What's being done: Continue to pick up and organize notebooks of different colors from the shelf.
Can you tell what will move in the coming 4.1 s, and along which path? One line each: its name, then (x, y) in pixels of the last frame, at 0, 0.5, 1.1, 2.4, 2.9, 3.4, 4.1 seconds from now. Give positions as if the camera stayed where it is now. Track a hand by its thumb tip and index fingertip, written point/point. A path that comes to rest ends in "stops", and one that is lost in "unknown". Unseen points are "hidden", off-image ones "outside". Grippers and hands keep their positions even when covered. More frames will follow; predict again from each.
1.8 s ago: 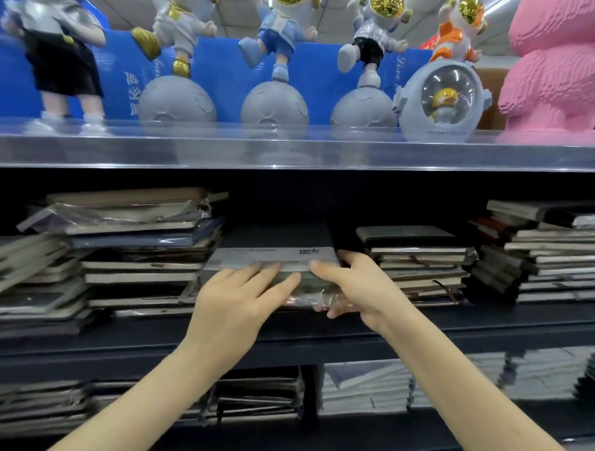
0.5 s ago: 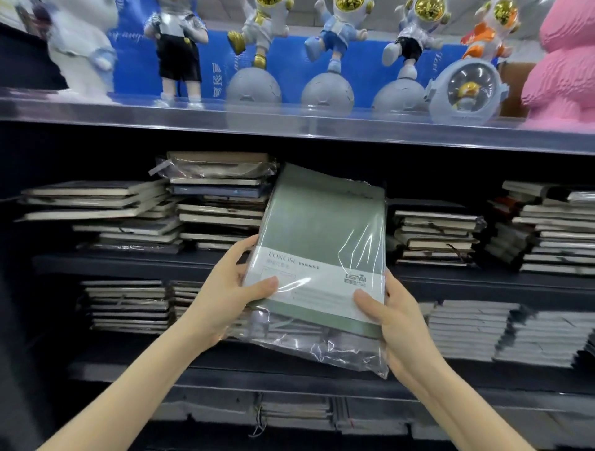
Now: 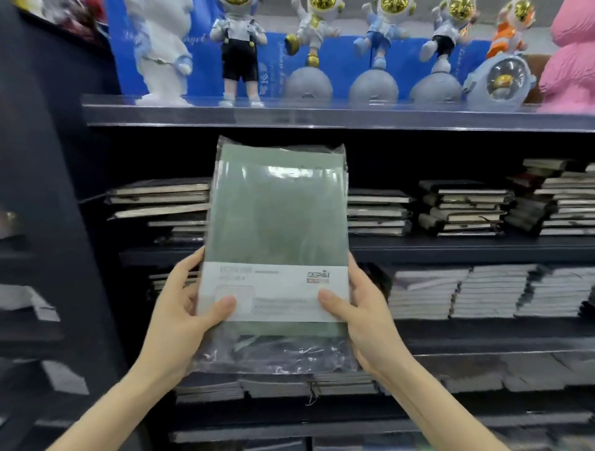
green notebook in plastic wrap: (277, 246) (157, 208) (175, 180) (238, 171) hidden hidden hidden
red-brown B5 notebook: hidden hidden hidden (373, 204) (379, 226) (407, 233) (549, 197)
left hand: (234, 300)/(213, 248) (132, 225)/(125, 213) (183, 176)/(187, 179) (363, 213)/(357, 200) (364, 228)/(341, 208) (403, 227)/(390, 198) (553, 190)/(542, 173)
right hand: (318, 290)/(322, 248) (209, 219)/(204, 211) (223, 193)/(232, 187) (408, 200)/(416, 186) (432, 231)/(429, 204) (474, 241)/(470, 218) outside

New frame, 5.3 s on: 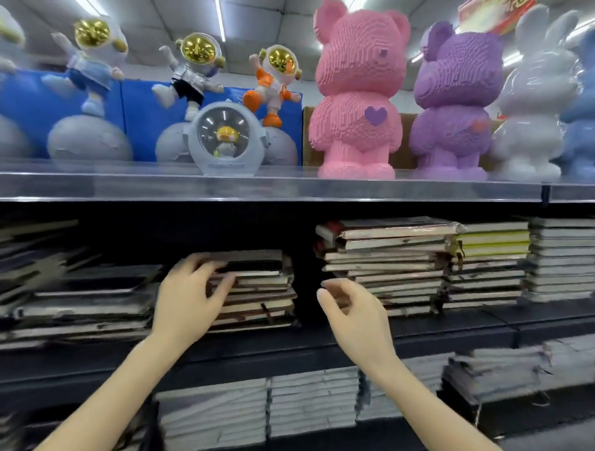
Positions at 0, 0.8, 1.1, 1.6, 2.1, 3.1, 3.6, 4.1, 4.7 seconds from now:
black notebook with pale green band: (98, 277) (87, 272) (61, 288) (60, 292) (239, 249) (239, 256) stops
pair of grey-banded notebooks: hidden hidden hidden hidden (90, 302) (96, 307) (120, 272) (120, 277) (110, 300)
brown two-tone notebook with pale band: hidden hidden hidden hidden hidden hidden (108, 319) (106, 321) (86, 352)
left hand: (235, 273)/(225, 274) (85, 318)/(74, 300) (45, 325)/(60, 303) (12, 343)/(54, 302) (93, 324)/(111, 291) (76, 344)/(113, 290) (103, 290)/(109, 263) (110, 298)/(108, 268) (102, 306)/(113, 268)
right hand: (321, 288)/(319, 279) (94, 299)/(127, 268) (81, 330)/(108, 297) (115, 294)/(107, 289) (272, 232)/(276, 247) (153, 288)/(164, 280) (159, 317)/(171, 298) (141, 325)/(152, 313) (141, 327)/(178, 323)

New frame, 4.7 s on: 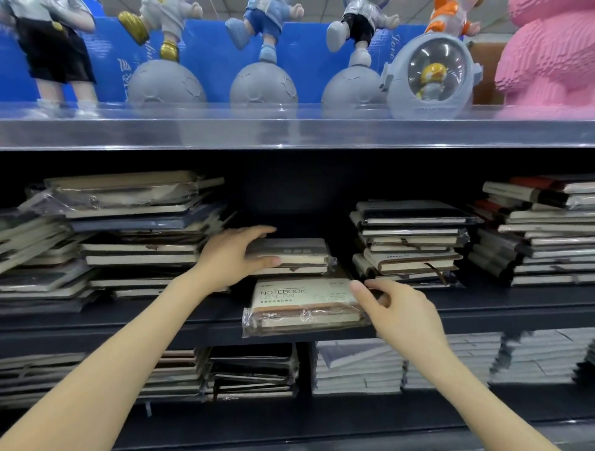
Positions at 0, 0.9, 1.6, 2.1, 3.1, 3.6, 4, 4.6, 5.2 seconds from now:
red-brown B5 notebook: (558, 182) (558, 182) (558, 182) (558, 182) (558, 182) (558, 182) outside outside outside
pair of grey-banded notebooks: (288, 253) (271, 258) (294, 263) (303, 271) (290, 275) stops
brown two-tone notebook with pale band: (302, 298) (305, 306) (358, 329) (459, 351) (430, 211) (435, 206) (425, 205) stops
left hand: (281, 258)/(277, 223) (289, 284)/(294, 247) (298, 271)/(304, 252) (301, 285)/(283, 266) (388, 214)/(361, 190) (398, 208)/(376, 189) (541, 219)/(510, 194) outside/(564, 201) outside
right hand: (350, 278)/(357, 277) (335, 307)/(339, 300) (428, 323)/(412, 317) (556, 323)/(501, 309) (484, 193)/(474, 193) (529, 180)/(513, 216) (571, 208)/(589, 176) outside outside

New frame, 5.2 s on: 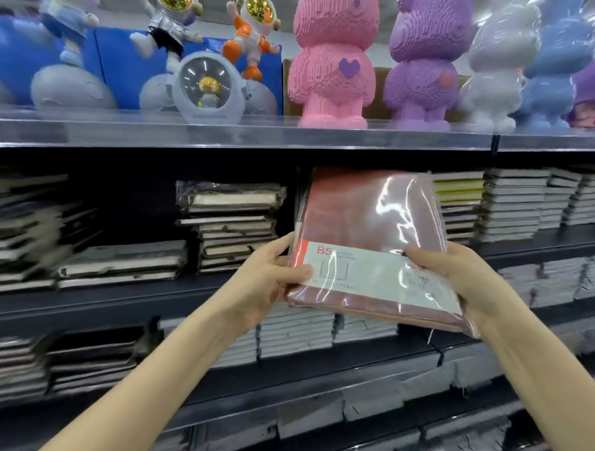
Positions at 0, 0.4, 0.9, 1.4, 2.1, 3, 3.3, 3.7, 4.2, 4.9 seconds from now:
red-brown B5 notebook: (372, 244) (244, 348) outside (47, 255) (91, 232) outside outside hidden hidden hidden
tan notebook with white band: outside outside outside outside outside outside outside outside (27, 223) (113, 230)
left hand: (315, 275)/(322, 238) (154, 370)/(195, 305) outside (17, 242)/(40, 243) (96, 239)/(79, 226) outside outside outside outside (82, 232)/(81, 215)
right hand: (400, 252)/(395, 251) (272, 366)/(286, 352) outside (109, 232)/(125, 237) (144, 245)/(158, 232) outside outside outside (87, 246)/(77, 231) (146, 221)/(168, 216)

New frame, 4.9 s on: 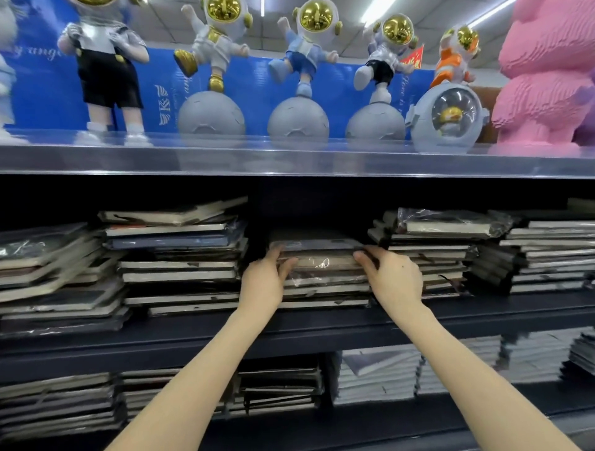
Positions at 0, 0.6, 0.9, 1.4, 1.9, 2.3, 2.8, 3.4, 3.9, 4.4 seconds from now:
tan notebook with white band: (319, 253) (332, 258) stops
brown notebook with handwritten price: (172, 213) (171, 214) (173, 222) (204, 245) (293, 263) (312, 271) (316, 277) (316, 285) (393, 304) (480, 337)
black notebook with white-orange strip: (167, 229) (167, 229) (167, 229) (167, 229) (167, 229) (181, 237) (169, 257) (182, 270) (231, 282) (315, 248)
left hand: (294, 254)/(280, 236) (160, 242)/(148, 230) (131, 239)/(117, 218) (155, 292)/(172, 255) (190, 222)/(161, 213) (188, 258)/(177, 235) (165, 302)/(170, 267) (167, 278)/(115, 255) (182, 261)/(161, 235) (282, 228)/(262, 228)
right hand: (357, 246)/(364, 241) (194, 232)/(205, 205) (183, 228)/(195, 212) (223, 241)/(229, 237) (328, 262)/(323, 251) (349, 270)/(347, 260) (355, 279)/(352, 269) (357, 291)/(355, 280) (449, 313)/(437, 303) (581, 334)/(516, 318)

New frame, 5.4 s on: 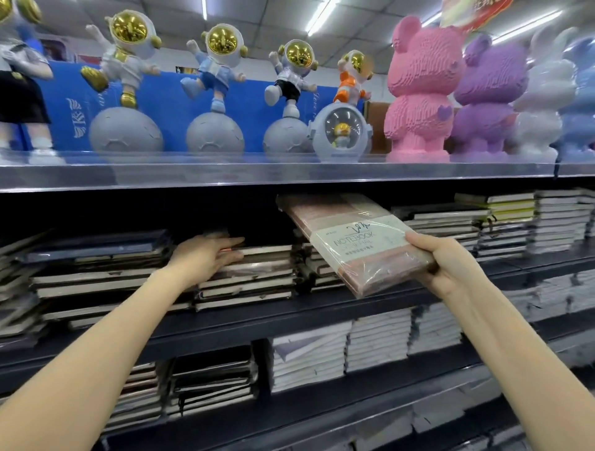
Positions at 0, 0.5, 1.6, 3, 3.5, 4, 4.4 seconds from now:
brown notebook with handwritten price: (358, 240) (348, 215) (355, 212) stops
black notebook with white-orange strip: (246, 245) (251, 242) (212, 248) stops
blue notebook in plastic wrap: (93, 249) (93, 249) (93, 249) (227, 240) (239, 237) stops
dark notebook with white band: hidden hidden hidden (122, 245) (122, 245) (121, 245) (113, 257)
left hand: (242, 253)/(243, 237) (243, 251)/(240, 235) (127, 275)/(125, 261) (188, 264)/(192, 249) (111, 255)/(108, 243) (108, 263)/(94, 240) (97, 291)/(95, 254)
right hand: (399, 237)/(395, 238) (381, 207)/(387, 203) (218, 243)/(223, 239) (270, 224)/(278, 223) (192, 241)/(208, 231) (117, 244)/(136, 222) (102, 276)/(123, 262)

